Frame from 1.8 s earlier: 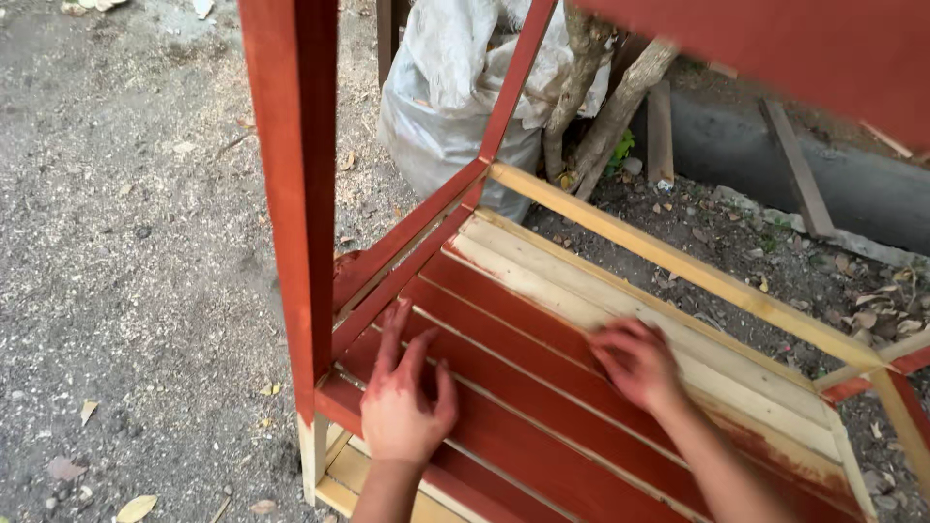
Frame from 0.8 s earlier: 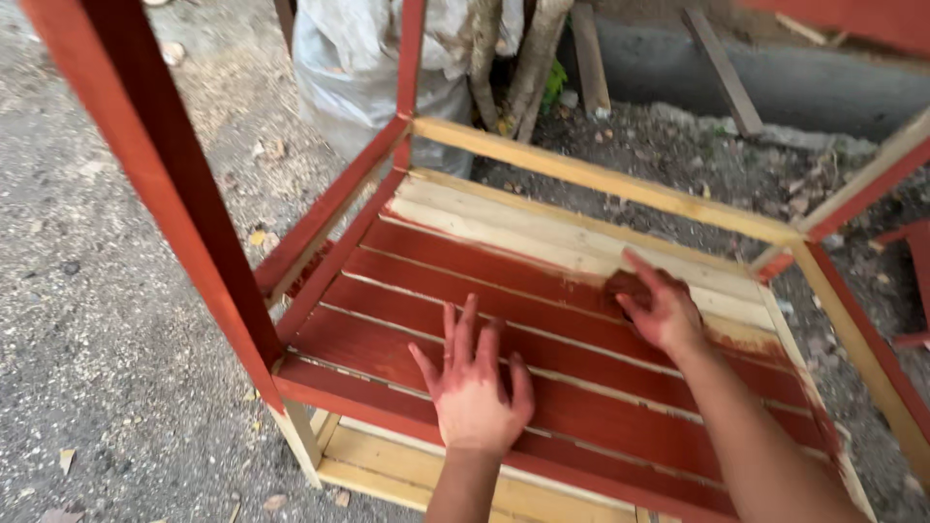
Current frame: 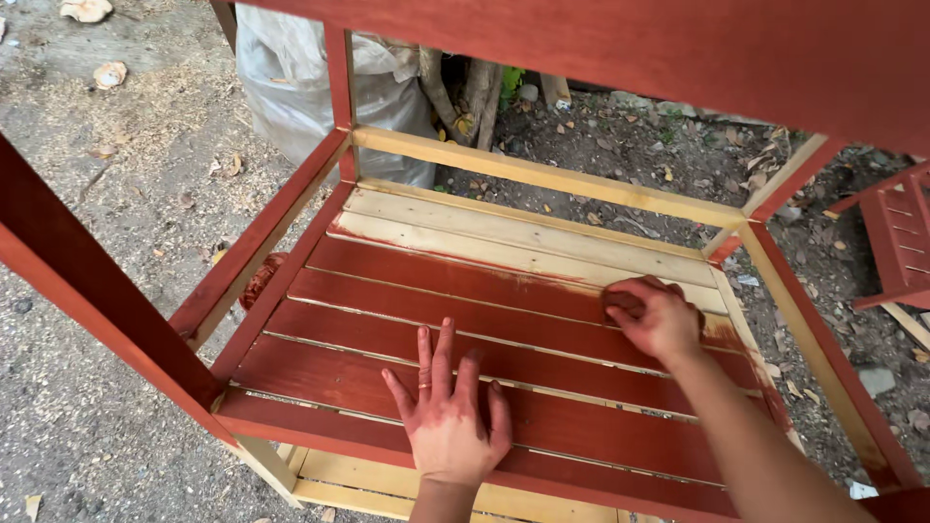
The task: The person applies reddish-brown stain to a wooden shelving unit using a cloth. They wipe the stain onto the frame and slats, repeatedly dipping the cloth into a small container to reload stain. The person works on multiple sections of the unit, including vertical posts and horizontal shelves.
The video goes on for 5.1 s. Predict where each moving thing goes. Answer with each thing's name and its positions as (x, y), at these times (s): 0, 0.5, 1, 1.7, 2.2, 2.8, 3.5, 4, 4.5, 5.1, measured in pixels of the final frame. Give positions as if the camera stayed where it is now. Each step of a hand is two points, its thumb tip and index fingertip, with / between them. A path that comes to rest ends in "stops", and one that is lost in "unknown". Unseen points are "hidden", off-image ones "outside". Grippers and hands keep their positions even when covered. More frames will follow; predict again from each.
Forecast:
stain-soaked cloth: (631, 302) (498, 264) (546, 255) (522, 289) (513, 252) (520, 253) (433, 255) (549, 273) (357, 246) (697, 303)
left hand: (489, 395)/(475, 360) (480, 397)/(472, 363) (484, 396)/(479, 374) (484, 391)/(479, 367) (484, 393)/(477, 368) (474, 393)/(463, 366) (413, 360)/(369, 320) (407, 361)/(364, 313) (399, 369)/(357, 323) (496, 392)/(457, 337)
right hand: (598, 310)/(598, 293) (456, 286)/(450, 265) (487, 283)/(480, 272) (518, 251)/(514, 243) (500, 268)/(504, 236) (518, 270)/(504, 242) (427, 268)/(410, 239) (525, 265)/(532, 254) (319, 285)/(328, 247) (706, 282)/(698, 271)

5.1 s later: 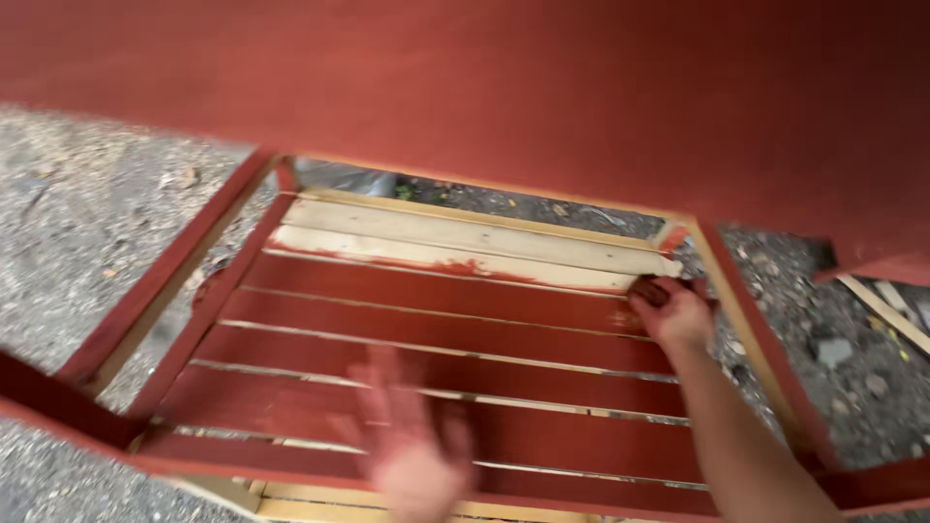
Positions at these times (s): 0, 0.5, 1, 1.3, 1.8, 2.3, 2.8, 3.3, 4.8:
stain-soaked cloth: (652, 293) (523, 290) (656, 315) (583, 296) (661, 305) (665, 313) (664, 303) (551, 285) (450, 298)
left hand: (445, 404)/(402, 352) (533, 422)/(509, 364) (543, 432)/(521, 367) (531, 425)/(508, 369) (536, 429)/(512, 380) (530, 423)/(509, 373) (528, 422)/(509, 370) (525, 418)/(497, 352) (376, 387)/(342, 333)
right hand: (659, 273)/(652, 262) (503, 305)/(513, 280) (629, 319)/(653, 302) (562, 307)/(575, 281) (634, 313)/(651, 295) (644, 313)/(654, 296) (644, 306)/(658, 290) (532, 295)/(550, 271) (448, 286)/(449, 263)

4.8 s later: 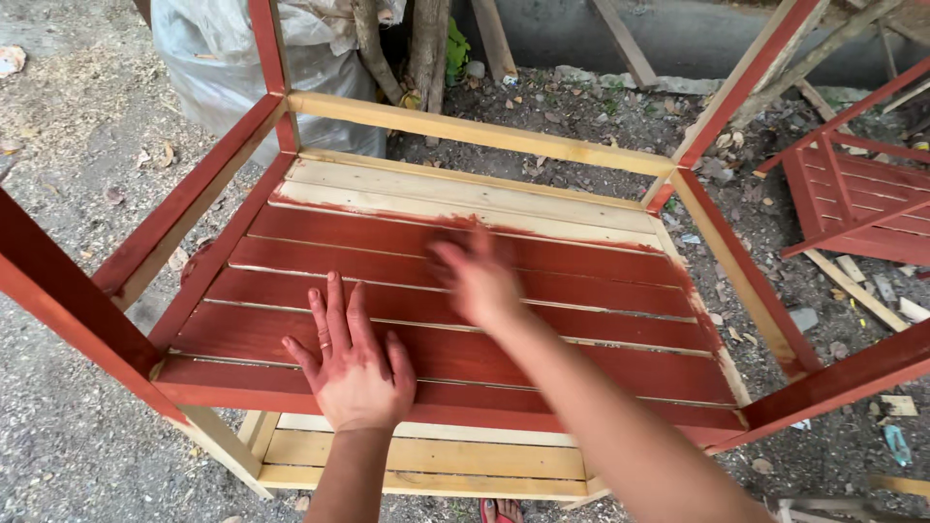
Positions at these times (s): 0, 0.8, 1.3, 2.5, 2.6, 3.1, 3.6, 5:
stain-soaked cloth: (458, 254) (396, 225) (427, 216) (271, 176) (326, 191) (309, 180) (292, 169) (387, 187)
left hand: (390, 337)/(355, 285) (385, 329)/(353, 292) (334, 301)/(310, 244) (323, 312)/(274, 252) (324, 312)/(275, 252) (322, 308)/(267, 253) stops
right hand: (456, 242)/(456, 220) (361, 244)/(374, 217) (414, 237)/(414, 207) (257, 204)/(240, 174) (313, 213)/(294, 183) (252, 184)/(242, 156) (264, 185)/(256, 154) (378, 205)/(366, 185)

